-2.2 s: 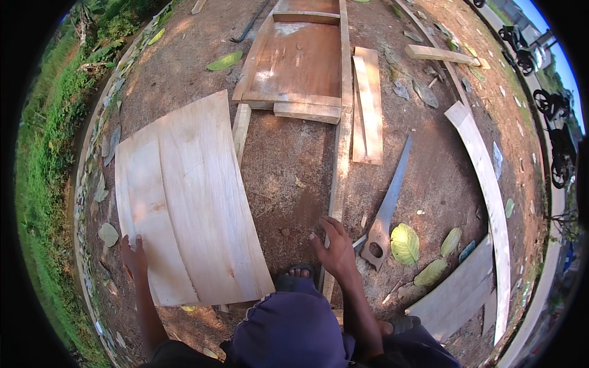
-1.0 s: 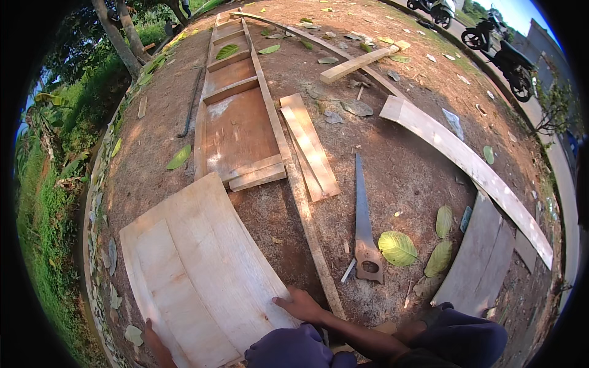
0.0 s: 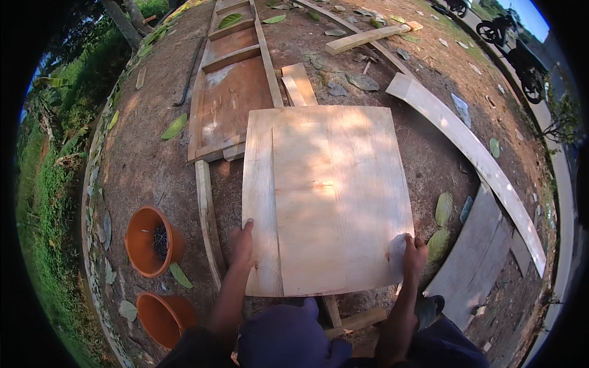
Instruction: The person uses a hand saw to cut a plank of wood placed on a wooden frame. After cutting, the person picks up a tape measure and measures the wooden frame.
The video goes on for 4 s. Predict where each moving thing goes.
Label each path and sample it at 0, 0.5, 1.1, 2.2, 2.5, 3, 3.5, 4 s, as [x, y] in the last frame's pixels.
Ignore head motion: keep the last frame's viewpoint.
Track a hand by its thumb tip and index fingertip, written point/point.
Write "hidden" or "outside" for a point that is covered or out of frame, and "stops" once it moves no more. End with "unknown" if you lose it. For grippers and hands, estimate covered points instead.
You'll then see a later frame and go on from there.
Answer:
stack of light plywood sheets: [327, 198] [247, 177] [154, 222] [147, 211] [145, 198] stops
yellow and black tape measure: hidden hidden hidden hidden hidden hidden [416, 330] [330, 316]
left hand: [247, 220]/[252, 230] [175, 225]/[186, 233] [121, 284]/[128, 278] [143, 169]/[131, 164] [174, 158]/[165, 147] [212, 199]/[203, 184] [312, 273]/[302, 260] [324, 323]/[323, 315]
right hand: [408, 236]/[409, 243] [375, 220]/[379, 213] [368, 222]/[371, 218] [475, 232]/[476, 232] [498, 268]/[502, 266] [424, 341]/[429, 326] [406, 336]/[416, 319] [344, 324]/[326, 306]

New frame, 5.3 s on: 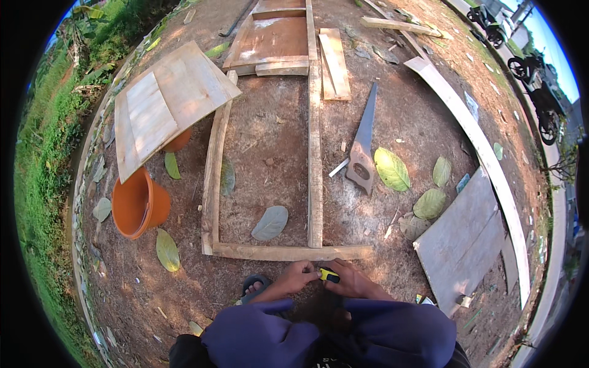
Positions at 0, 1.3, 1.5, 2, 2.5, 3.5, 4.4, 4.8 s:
yellow and black tape measure: [329, 275] [383, 255] [382, 255] [383, 257] [383, 255] [381, 251] [376, 250] [372, 250]
left hand: [320, 275]/[313, 276] [198, 253]/[200, 254] [198, 251]/[199, 251] [203, 248]/[204, 249] [204, 246]/[205, 247] [192, 247]/[191, 247] [352, 255]/[355, 247] [353, 257]/[355, 249]
right hand: [325, 284]/[323, 265] [386, 256]/[390, 251] [382, 255]/[387, 251] [383, 257]/[387, 252] [382, 256]/[387, 251] [375, 251]/[382, 249] [371, 249]/[378, 248] [369, 250]/[375, 249]

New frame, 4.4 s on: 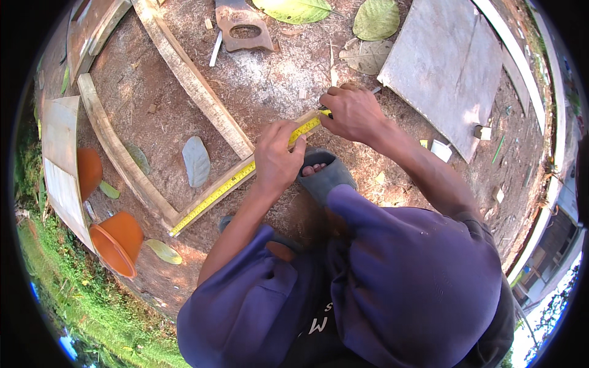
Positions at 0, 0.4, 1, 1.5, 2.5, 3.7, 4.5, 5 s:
left hand: [300, 137]/[296, 126] [304, 137]/[300, 126] [310, 135]/[304, 126] [311, 136]/[305, 127] [332, 163]/[332, 152] [308, 138]/[298, 120] stops

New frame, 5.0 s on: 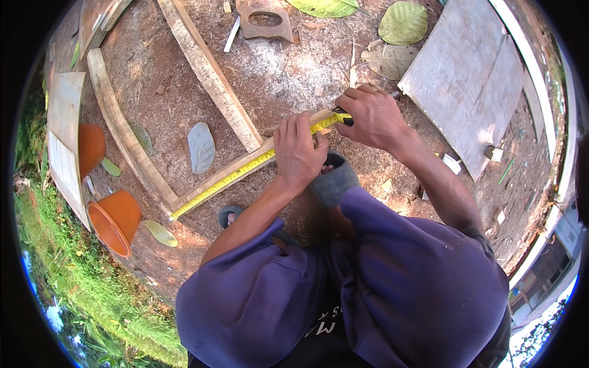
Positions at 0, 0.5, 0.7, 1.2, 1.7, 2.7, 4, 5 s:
yellow and black tape measure: [344, 117] [342, 117] [341, 117] [342, 117] [340, 116] [360, 78] [376, 80] [376, 80]
hand saw with wooden handle: [263, 14] [263, 14] [263, 14] [263, 14] [263, 14] [263, 14] [382, 54] [328, 141]
left hand: [318, 134]/[311, 114] [317, 134]/[311, 114] [317, 134]/[310, 115] [318, 134]/[308, 112] [324, 134]/[320, 103] [324, 133]/[304, 118] [322, 120]/[304, 112] [307, 121]/[296, 117]
right hand: [339, 121]/[347, 109] [338, 123]/[344, 110] [338, 123]/[344, 110] [339, 123]/[345, 110] [339, 120]/[340, 104] [353, 73]/[355, 56] [406, 160]/[414, 119] [355, 205]/[355, 185]

